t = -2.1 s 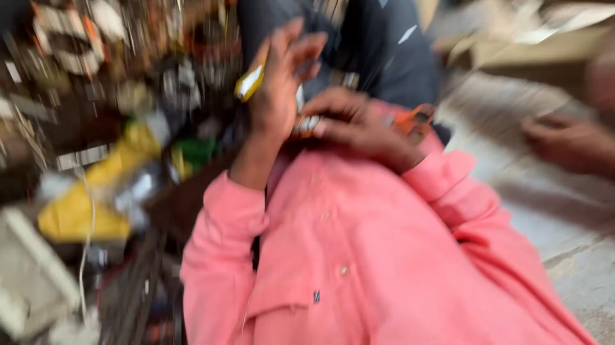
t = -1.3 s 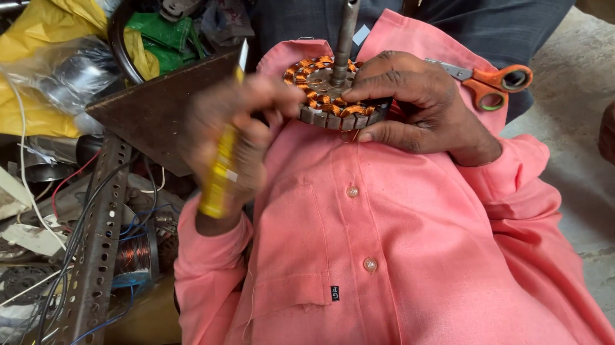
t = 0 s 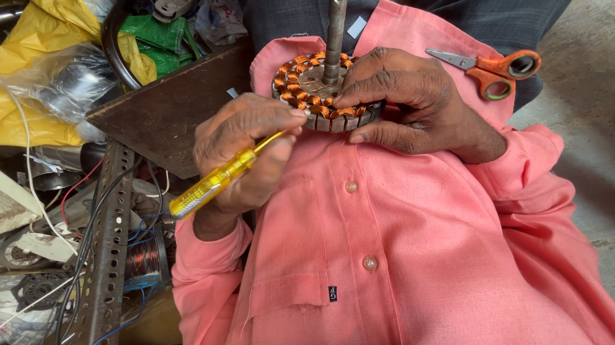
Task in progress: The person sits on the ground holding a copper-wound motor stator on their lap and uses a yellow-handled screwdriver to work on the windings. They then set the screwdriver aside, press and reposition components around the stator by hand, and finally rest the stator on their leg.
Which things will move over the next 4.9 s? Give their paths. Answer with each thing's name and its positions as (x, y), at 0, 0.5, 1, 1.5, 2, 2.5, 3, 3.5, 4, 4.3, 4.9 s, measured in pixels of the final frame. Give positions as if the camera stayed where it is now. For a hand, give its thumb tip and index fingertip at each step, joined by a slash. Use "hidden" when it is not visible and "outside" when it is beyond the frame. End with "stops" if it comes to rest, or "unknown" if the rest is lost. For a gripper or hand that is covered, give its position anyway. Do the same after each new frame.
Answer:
copper-wound motor stator: (329, 90) (331, 95) (335, 99) (339, 99) (336, 95) (326, 94) (325, 101) (327, 102) (326, 99) (328, 95) (341, 98)
yellow-handled screwdriver: (229, 171) (267, 182) (273, 181) (283, 179) (250, 151) (266, 188) (267, 214) (278, 211) (308, 236) (306, 231) (250, 142)
left hand: (288, 141)/(290, 118) (320, 148)/(316, 139) (326, 148)/(323, 143) (332, 146)/(334, 135) (306, 124)/(300, 116) (308, 147)/(306, 140) (317, 181)/(313, 160) (329, 168)/(326, 152) (328, 155)/(326, 154) (330, 156)/(324, 152) (309, 126)/(298, 115)
right hand: (353, 144)/(341, 106) (357, 150)/(346, 107) (361, 152)/(348, 111) (361, 154)/(350, 111) (349, 138)/(343, 86) (338, 140)/(330, 87) (338, 151)/(330, 100) (339, 154)/(328, 102) (337, 153)/(329, 100) (340, 147)/(332, 93) (367, 147)/(356, 96)

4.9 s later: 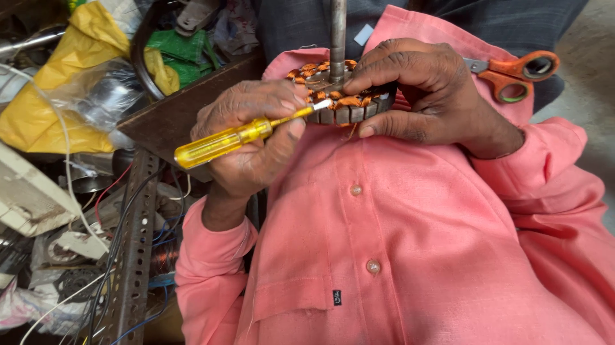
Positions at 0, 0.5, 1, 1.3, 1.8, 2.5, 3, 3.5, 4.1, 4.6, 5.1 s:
copper-wound motor stator: (336, 90) (358, 94) (354, 92) (355, 92) (354, 91) stops
yellow-handled screwdriver: (248, 132) (303, 167) (310, 176) (310, 178) (312, 192) (314, 222) (300, 199) (303, 180) (302, 188) (297, 187) (299, 200)
left hand: (304, 116)/(292, 105) (353, 147)/(345, 135) (352, 151)/(348, 144) (355, 154)/(351, 142) (360, 163)/(355, 150) (358, 160)/(357, 157) (356, 158)/(350, 148) (352, 151)/(343, 142) (353, 147)/(346, 144) (347, 150)/(338, 148) (353, 164)/(346, 156)
right hand: (364, 137)/(350, 88) (401, 135)/(389, 104) (401, 138)/(389, 112) (402, 138)/(388, 112) (399, 138)/(385, 114) (398, 134)/(383, 107) (395, 134)/(382, 105) (395, 139)/(382, 111) stops

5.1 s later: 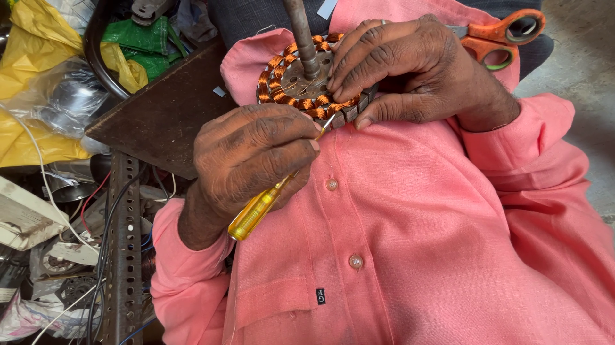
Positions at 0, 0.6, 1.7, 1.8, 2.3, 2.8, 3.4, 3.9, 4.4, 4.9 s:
yellow-handled screwdriver: (270, 194) (296, 232) (258, 179) (260, 182) (259, 172) (250, 156) (271, 196) (286, 210) (263, 188) (267, 193)
left hand: (322, 153)/(312, 148) (327, 151)/(324, 150) (310, 143)/(301, 139) (312, 143)/(304, 139) (313, 136)/(302, 130) (309, 138)/(299, 128) (325, 138)/(312, 137) (333, 149)/(320, 143) (316, 141)/(303, 142) (320, 148)/(311, 146)

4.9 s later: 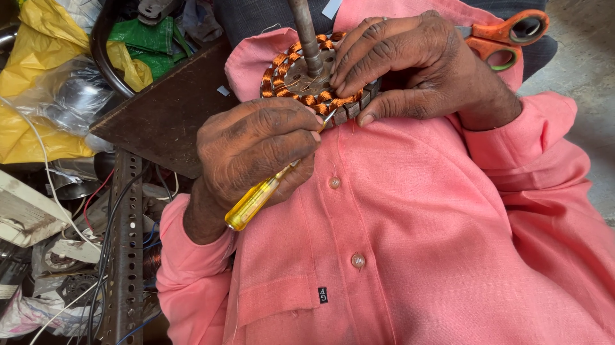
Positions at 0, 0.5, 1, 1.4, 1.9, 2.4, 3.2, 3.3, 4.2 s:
yellow-handled screwdriver: (271, 184) (270, 168) (243, 145) (254, 155) (263, 161) (270, 145) (260, 72) (260, 69) (259, 43)
left hand: (322, 142)/(312, 139) (317, 141)/(310, 137) (301, 133)/(288, 127) (312, 133)/(300, 124) (315, 135)/(311, 123) (323, 131)/(325, 107) (308, 106)/(300, 91) (303, 105)/(303, 87) (301, 102)/(300, 83)

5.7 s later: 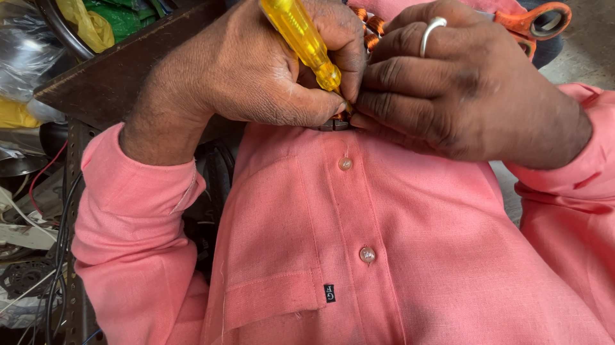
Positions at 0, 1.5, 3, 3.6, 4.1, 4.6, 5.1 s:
copper-wound motor stator: (336, 77) (341, 57) (340, 69) stops
yellow-handled screwdriver: (307, 44) (268, 144) (289, 151) (292, 156) (292, 149) (291, 149) (311, 149)
left hand: (343, 107)/(342, 88) (340, 133)/(330, 115) (333, 136)/(333, 127) (339, 144)/(339, 129) (341, 139)/(342, 126) (337, 141)/(340, 128) (355, 151)/(349, 120)
right hand: (370, 122)/(358, 100) (389, 110)/(392, 71) (367, 115)/(372, 99) stops

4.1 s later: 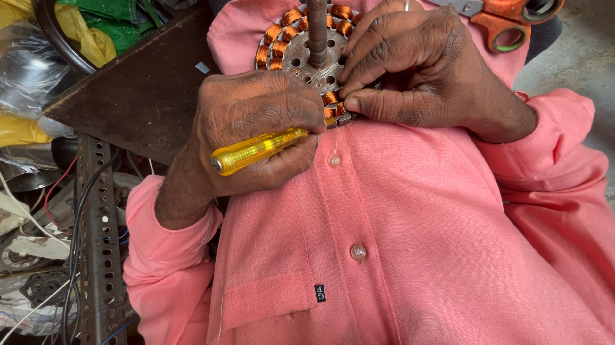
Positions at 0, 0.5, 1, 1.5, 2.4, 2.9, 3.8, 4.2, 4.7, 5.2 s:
copper-wound motor stator: (317, 65) (317, 65) (314, 63) (322, 49) (339, 24) (358, 37) (359, 40) stops
yellow-handled screwdriver: (267, 146) (267, 145) (287, 145) (286, 129) (293, 91) (317, 107) (308, 96) (306, 114) (301, 108) (308, 115)
left hand: (319, 133)/(316, 119) (315, 135)/(314, 121) (334, 145)/(323, 112) (330, 121)/(322, 88) (341, 84)/(338, 39) (379, 106)/(363, 55) (383, 88)/(384, 60) (381, 100)/(382, 77) (379, 93)/(373, 74) (384, 97)/(381, 74)
right hand: (350, 107)/(350, 90) (351, 107)/(351, 90) (347, 104)/(346, 86) (365, 80)/(359, 67) (375, 38)/(363, 24) (403, 75)/(385, 57) (411, 80)/(395, 64) (405, 84)/(393, 71) (409, 79)/(399, 69) (414, 74)/(401, 66)

